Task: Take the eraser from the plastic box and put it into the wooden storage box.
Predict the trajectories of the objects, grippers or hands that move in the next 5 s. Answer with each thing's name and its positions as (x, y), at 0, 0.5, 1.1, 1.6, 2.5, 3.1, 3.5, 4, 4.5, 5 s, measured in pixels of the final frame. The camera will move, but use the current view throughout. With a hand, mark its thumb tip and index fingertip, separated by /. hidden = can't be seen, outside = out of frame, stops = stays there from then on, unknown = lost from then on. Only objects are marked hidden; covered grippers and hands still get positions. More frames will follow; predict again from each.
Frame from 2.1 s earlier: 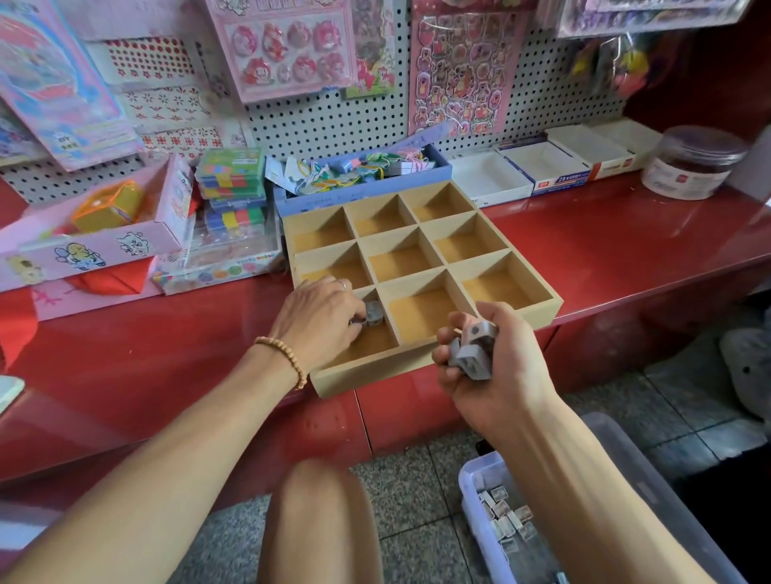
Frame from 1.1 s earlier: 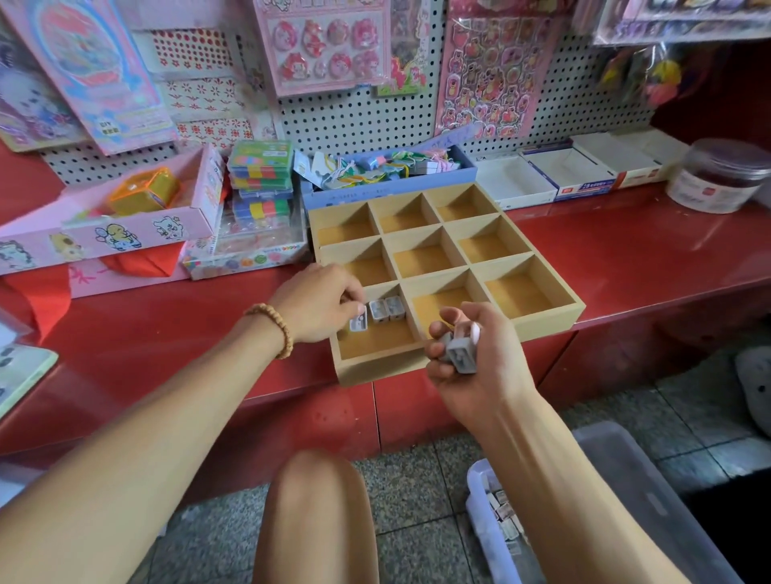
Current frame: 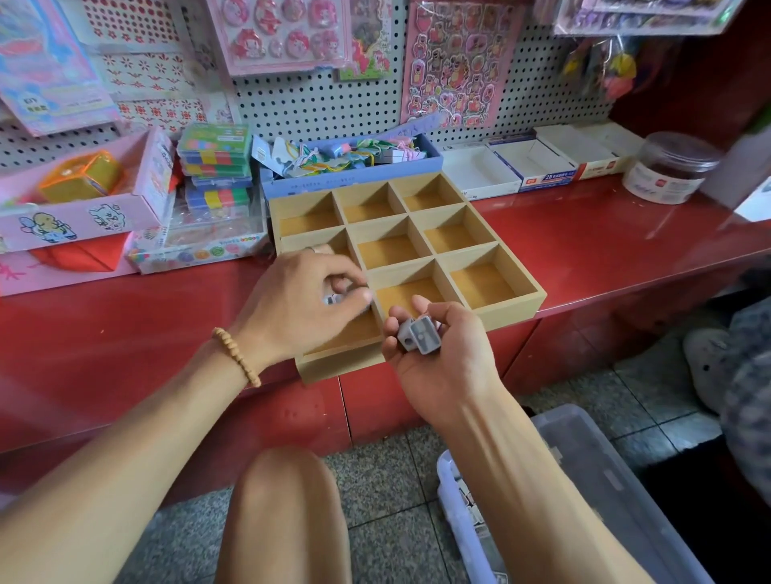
small blue-white eraser: (424, 334) (419, 330) (368, 293) (359, 287) (310, 309) (312, 315) (312, 303) hidden hidden hidden
small pink eraser: hidden hidden hidden (415, 302) (421, 297) (423, 303) (405, 311) (384, 293) (349, 292) (364, 321)
small blue-white eraser: hidden hidden (396, 337) (409, 327) (433, 325) (436, 334) (424, 341) (420, 322) (431, 308) (426, 304)
left hand: (370, 290)/(370, 285) (412, 324)/(417, 320) (365, 290)/(382, 276) (370, 305)/(365, 281) (307, 311)/(317, 302) (308, 307)/(314, 311) (331, 297)/(325, 294) (397, 307)/(385, 297) (364, 306)/(362, 282) (380, 318)/(380, 302)
right hand: (416, 313)/(404, 300) (405, 303)/(384, 289) (375, 293)/(372, 306) (405, 271)/(383, 291) (418, 285)/(413, 302) (422, 290)/(416, 308) (412, 289)/(392, 313) (392, 286)/(391, 295) (428, 319)/(405, 294) (423, 289)/(421, 308)

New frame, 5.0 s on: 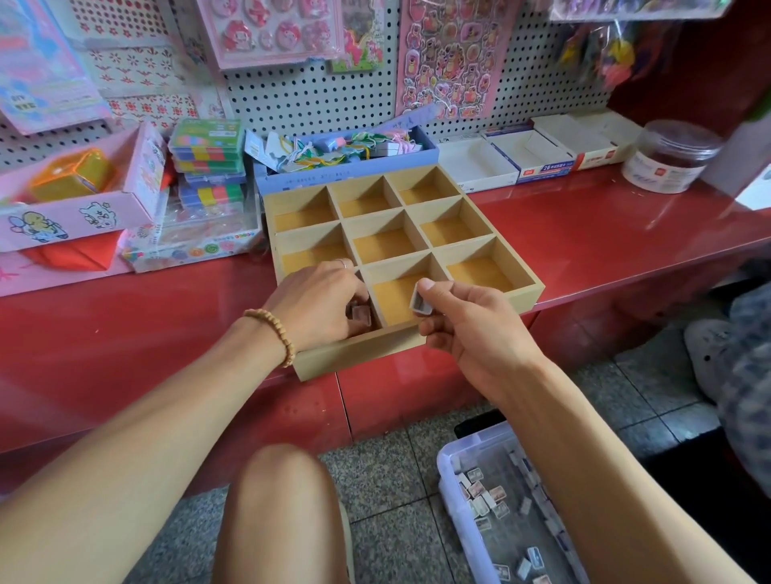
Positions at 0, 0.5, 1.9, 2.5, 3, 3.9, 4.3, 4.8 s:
small blue-white eraser: (422, 297) (417, 304) (344, 316) stops
left hand: (376, 313)/(376, 297) (374, 307)/(374, 303) (354, 327)/(360, 306) (358, 323)/(355, 314) (448, 395)/(441, 380) (542, 566)/(528, 556) (516, 544)/(506, 536) (514, 541)/(505, 541)
right hand: (418, 282)/(416, 302) (415, 297)/(410, 302) (441, 274)/(442, 282) (428, 285)/(431, 291) (483, 326)/(489, 329) (509, 523)/(513, 500) (468, 519)/(479, 483) (469, 541)/(472, 505)

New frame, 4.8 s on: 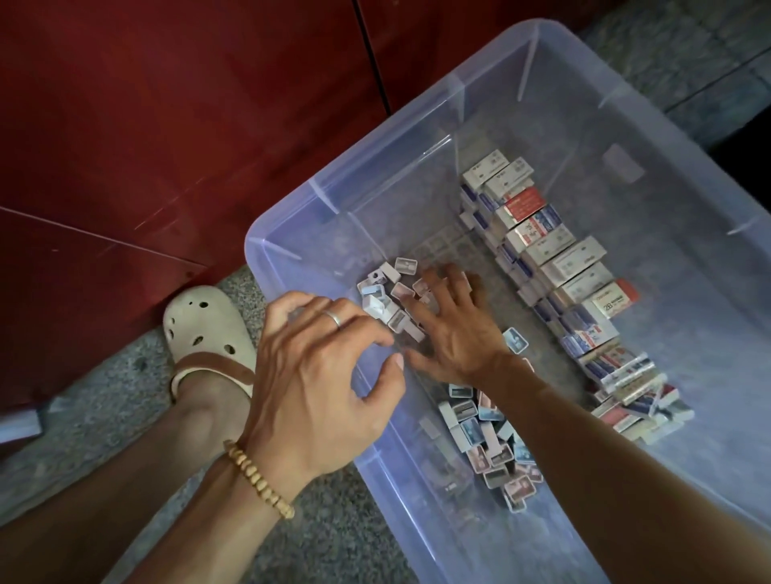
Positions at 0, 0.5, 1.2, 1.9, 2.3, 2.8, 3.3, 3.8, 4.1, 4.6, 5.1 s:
handful of small erasers: (419, 293) (427, 292) (435, 290) (423, 160) hidden hidden hidden hidden hidden hidden hidden
left hand: (398, 348)/(387, 351) (395, 348)/(387, 351) (403, 347)/(389, 354) (402, 297)/(388, 216) unknown
right hand: (406, 344)/(412, 299) (414, 335)/(418, 288) (408, 298)/(416, 284) (356, 184)/(364, 132) unknown

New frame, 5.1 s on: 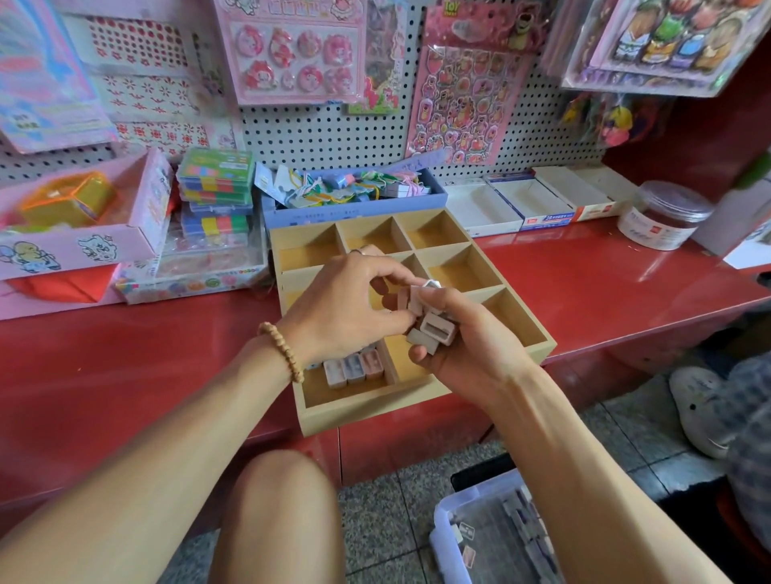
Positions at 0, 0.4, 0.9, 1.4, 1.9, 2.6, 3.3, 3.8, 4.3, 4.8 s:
handful of small erasers: (431, 320) (432, 329) (423, 324) (431, 325) (434, 326) (422, 337) (420, 346) (409, 343) (408, 344) (443, 328)
small pink eraser: (416, 301) (402, 295) (391, 303) (330, 339) (318, 375) stops
small white eraser: hidden hidden hidden hidden hidden (409, 307) (391, 311) (393, 301) (391, 315) (354, 325)
left hand: (415, 315)/(426, 289) (405, 305)/(414, 282) (388, 318)/(400, 289) (340, 359)/(340, 332) (324, 387)/(329, 354) (381, 341)/(381, 303) (390, 326)/(398, 303) (400, 299)/(389, 291) (400, 302)/(389, 300) (364, 341)/(364, 314)
right hand: (415, 291)/(392, 288) (413, 300)/(405, 298) (398, 302)/(401, 292) (405, 300)/(410, 297) (407, 298)/(414, 298) (387, 315)/(393, 318) (400, 307)/(392, 318) (392, 306)/(387, 317) (390, 298)/(382, 311) (430, 293)/(418, 293)

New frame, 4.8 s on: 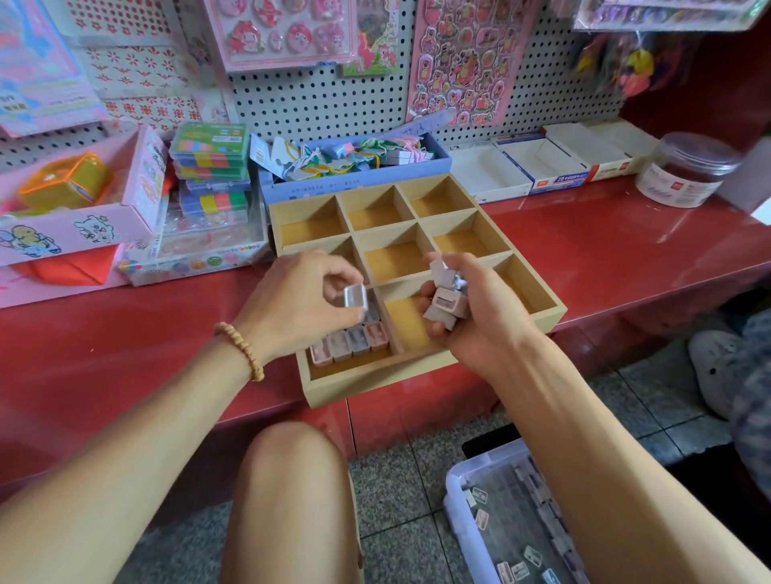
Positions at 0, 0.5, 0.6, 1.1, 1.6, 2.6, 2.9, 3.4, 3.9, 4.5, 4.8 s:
handful of small erasers: (447, 296) (446, 297) (446, 298) (437, 300) (424, 309) (440, 305) (441, 307) (426, 321) (411, 327) (431, 302) (429, 306)
small white eraser: hidden hidden hidden (423, 274) (394, 262) (351, 314) (351, 314) hidden hidden (349, 311) (349, 311)
small grey-white eraser: hidden hidden hidden hidden hidden hidden (427, 279) (391, 296) (369, 298) (330, 320) (330, 319)
left hand: (366, 313)/(365, 286) (391, 321)/(378, 290) (385, 319)/(370, 294) (382, 302)/(378, 289) (396, 269)/(384, 268) (368, 321)/(362, 290) (356, 323)/(350, 305) (386, 317)/(391, 280) (376, 320)/(373, 288) (346, 329)/(344, 307) (349, 331)/(341, 306)
right hand: (432, 261)/(420, 262) (436, 266)/(424, 271) (435, 267)/(421, 271) (424, 270)/(406, 276) (404, 273)/(388, 282) (426, 277)/(418, 278) (420, 273)/(416, 280) (389, 287)/(403, 295) (372, 293)/(377, 298) (425, 282)/(410, 279) (420, 284)/(411, 284)

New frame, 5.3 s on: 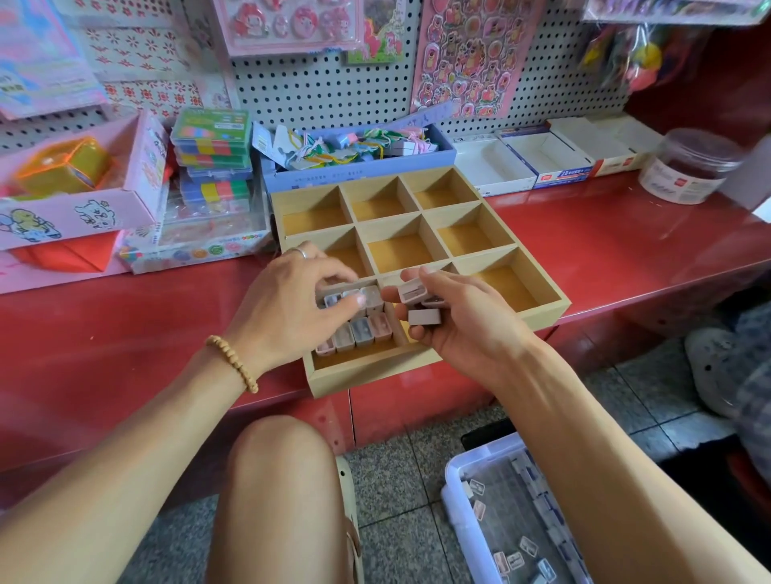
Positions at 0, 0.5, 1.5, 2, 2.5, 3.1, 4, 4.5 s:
handful of small erasers: (422, 306) (418, 308) (420, 308) (420, 304) (435, 318) (427, 328) (445, 300) (446, 298)
small white eraser: (412, 290) (395, 272) (344, 272) (316, 312) (316, 314) hidden hidden hidden
small pink eraser: hidden (422, 295) (418, 294) (423, 275) (417, 281) (389, 290) (374, 308) (379, 321)
left hand: (363, 296)/(357, 282) (395, 283)/(400, 272) (346, 293)/(353, 270) (331, 326)/(325, 300) (330, 323)/(320, 303) (381, 316)/(380, 289) (383, 324)/(386, 300) (379, 327)/(388, 312)
right hand: (419, 270)/(396, 280) (404, 262)/(381, 285) (398, 252)/(388, 281) (413, 285)/(409, 269) (410, 256)/(401, 281) (382, 287)/(382, 285) (451, 309)/(435, 279) (440, 272)/(437, 285)

